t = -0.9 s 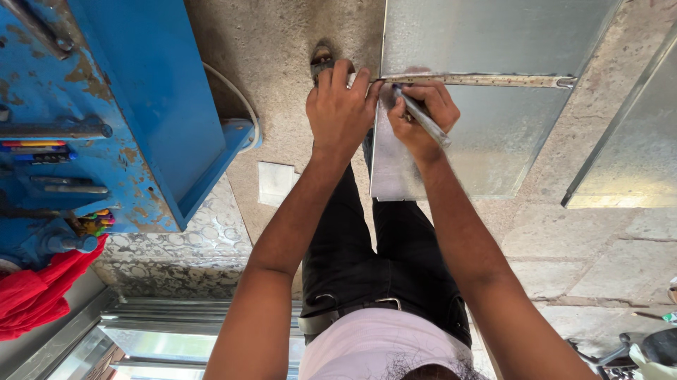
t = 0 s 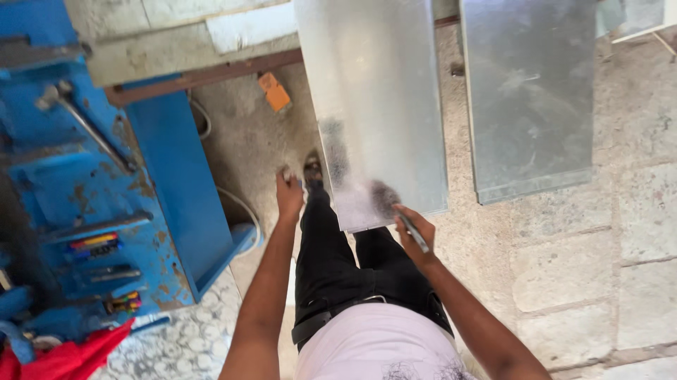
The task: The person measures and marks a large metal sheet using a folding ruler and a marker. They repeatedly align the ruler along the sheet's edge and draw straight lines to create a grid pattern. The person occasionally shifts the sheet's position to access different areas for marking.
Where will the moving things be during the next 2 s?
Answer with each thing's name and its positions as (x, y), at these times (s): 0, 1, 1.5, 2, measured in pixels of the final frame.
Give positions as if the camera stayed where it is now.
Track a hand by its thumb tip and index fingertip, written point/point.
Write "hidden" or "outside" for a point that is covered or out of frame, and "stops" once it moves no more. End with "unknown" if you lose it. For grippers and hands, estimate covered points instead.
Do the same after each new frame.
metal measuring tape: (287, 175) (381, 169) (431, 166) (435, 148)
grey marker pen: (413, 232) (538, 217) (506, 153) (471, 158)
dark grey metal sheet: (531, 93) (569, 107) (524, 96) (500, 87)
left hand: (296, 174)/(288, 166) (401, 209)/(380, 196) (447, 174)/(439, 157) (453, 150)/(441, 149)
right hand: (397, 215)/(398, 205) (532, 202)/(548, 194) (506, 143)/(527, 123) (464, 159)/(473, 138)

